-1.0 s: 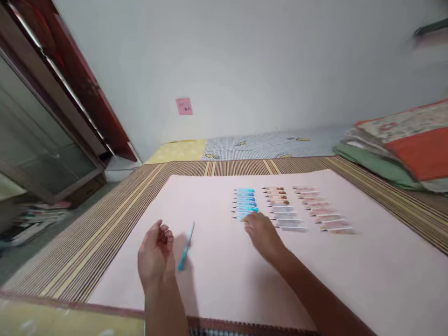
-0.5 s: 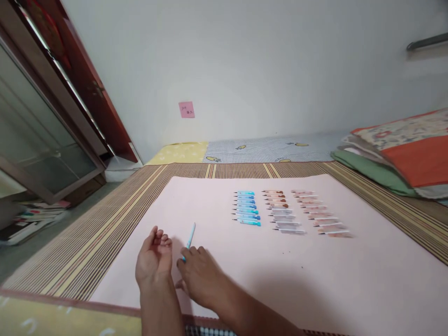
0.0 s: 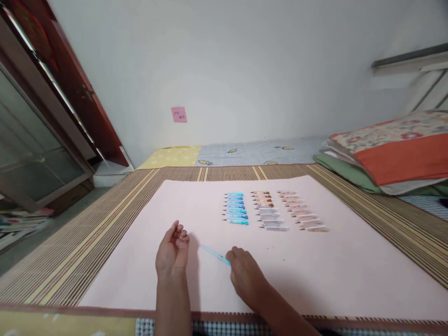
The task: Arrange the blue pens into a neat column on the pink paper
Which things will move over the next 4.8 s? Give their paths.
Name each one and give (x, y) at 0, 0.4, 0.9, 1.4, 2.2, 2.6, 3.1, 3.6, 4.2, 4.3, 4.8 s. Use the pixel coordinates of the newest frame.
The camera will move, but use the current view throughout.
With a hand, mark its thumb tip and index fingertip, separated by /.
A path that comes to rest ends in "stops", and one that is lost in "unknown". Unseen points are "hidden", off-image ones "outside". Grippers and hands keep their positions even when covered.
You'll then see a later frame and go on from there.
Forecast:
blue pen (rear barrel): (221, 259) (281, 284) outside outside (248, 225) (249, 217) (256, 221) (256, 221) (253, 223) (252, 223) (255, 226)
left hand: (177, 227)/(177, 224) (221, 266)/(221, 268) (265, 319)/(257, 299) (276, 295)/(272, 285) (233, 211)/(229, 221) (228, 216)/(226, 215) (230, 218)/(231, 228) (229, 217)/(226, 229) (229, 217)/(228, 229) (229, 217)/(227, 229) (225, 219)/(222, 224)
right hand: (238, 271)/(227, 266) (287, 283)/(279, 280) outside (300, 321)/(278, 327) (243, 228)/(239, 228) (248, 216)/(241, 221) (246, 219)/(244, 228) (247, 220)/(242, 222) stops

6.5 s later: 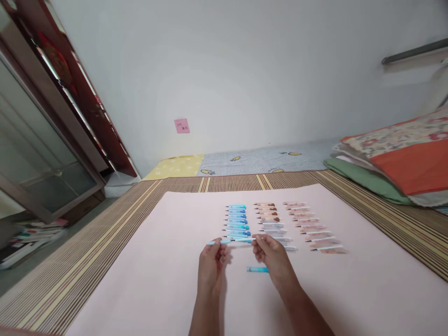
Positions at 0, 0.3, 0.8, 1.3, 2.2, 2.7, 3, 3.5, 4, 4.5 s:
pale blue pen front section: (220, 243) (220, 244) (224, 247) (229, 252) (233, 245) (227, 248) (231, 247) (235, 244) stops
white pen refill: (239, 241) (241, 240) (251, 238) (251, 238) (249, 237) (226, 241) (213, 239) (216, 238) (216, 238) (224, 243)
left hand: (221, 238)/(220, 240) (220, 241)/(221, 241) (228, 246)/(225, 243) (225, 257)/(228, 251) (231, 248)/(233, 240) (216, 241)/(215, 243) (201, 235)/(201, 240) (205, 236)/(206, 238) (204, 236)/(206, 239) (212, 237)/(211, 241)
right hand: (254, 234)/(253, 239) (257, 234)/(257, 238) (257, 238)/(257, 235) (256, 239)/(255, 238) (257, 238)/(256, 238) (237, 241)/(231, 240) (239, 247)/(234, 248) (242, 245)/(239, 246) (244, 243)/(241, 245) (244, 241)/(242, 244)

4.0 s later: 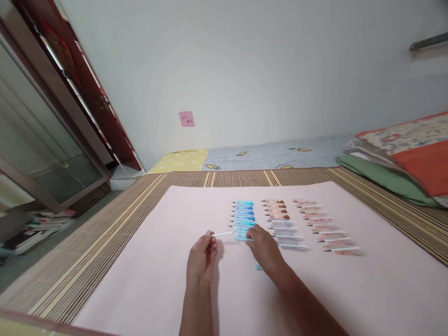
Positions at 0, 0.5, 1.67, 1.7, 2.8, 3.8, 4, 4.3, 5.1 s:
blue pen (rear barrel): (258, 267) (258, 267) (258, 267) (258, 267) (258, 267) (258, 267) (258, 267) (258, 267) (248, 248)
white pen refill: (223, 233) (231, 239) (241, 240) stops
left hand: (211, 231)/(212, 234) (219, 233)/(217, 237) (216, 230)/(215, 234) (217, 230)/(215, 234) (228, 246)/(229, 240) (229, 246)/(232, 243) (230, 246)/(231, 240) (227, 247)/(229, 239) (225, 246)/(228, 238)
right hand: (251, 240)/(248, 241) (252, 238)/(249, 240) (256, 242)/(254, 249) (256, 242)/(254, 249) (257, 241)/(253, 247) (257, 239)/(254, 247) (256, 240)/(254, 248) (266, 242)/(263, 246) (257, 248)/(252, 250)

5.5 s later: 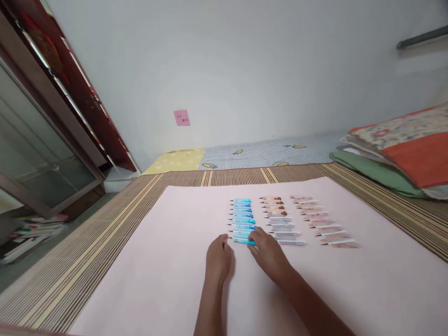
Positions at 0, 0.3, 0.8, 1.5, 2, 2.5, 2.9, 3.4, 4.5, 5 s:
left hand: (224, 245)/(227, 235) (227, 241)/(231, 235) (228, 244)/(232, 237) (229, 242)/(232, 233) (239, 244)/(240, 230) (242, 243)/(247, 235) (244, 244)/(242, 225) (245, 242)/(243, 228) unknown
right hand: (254, 243)/(250, 244) (254, 242)/(251, 244) (255, 241)/(251, 243) (263, 238)/(257, 236) (259, 239)/(253, 231) (258, 241)/(252, 235) (252, 241)/(252, 227) (253, 238)/(252, 226) (240, 229)/(236, 223) (245, 230)/(242, 220)

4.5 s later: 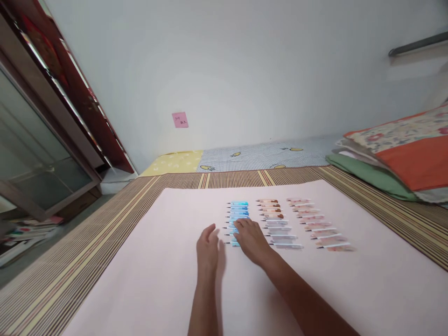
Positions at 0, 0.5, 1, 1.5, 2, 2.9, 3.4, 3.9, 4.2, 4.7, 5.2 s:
right hand: (236, 232)/(233, 226) (241, 233)/(238, 223) (264, 234)/(254, 227) (260, 233)/(251, 229) (258, 233)/(249, 225) (260, 234)/(247, 223) (254, 248)/(255, 241) (252, 249)/(252, 242) (259, 241)/(253, 239) (260, 241)/(253, 238) (264, 239)/(254, 236)

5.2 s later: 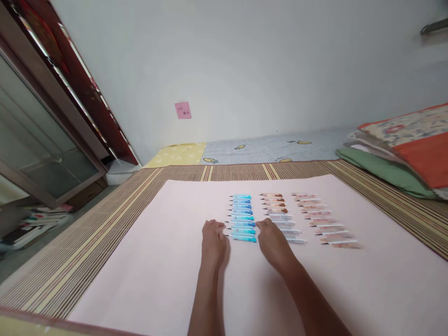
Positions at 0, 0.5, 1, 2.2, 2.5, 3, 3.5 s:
right hand: (266, 233)/(255, 230) (265, 231)/(254, 226) (261, 231)/(250, 225) (263, 231)/(253, 229) (260, 231)/(257, 240) (259, 243)/(258, 243) (257, 240)/(257, 242)

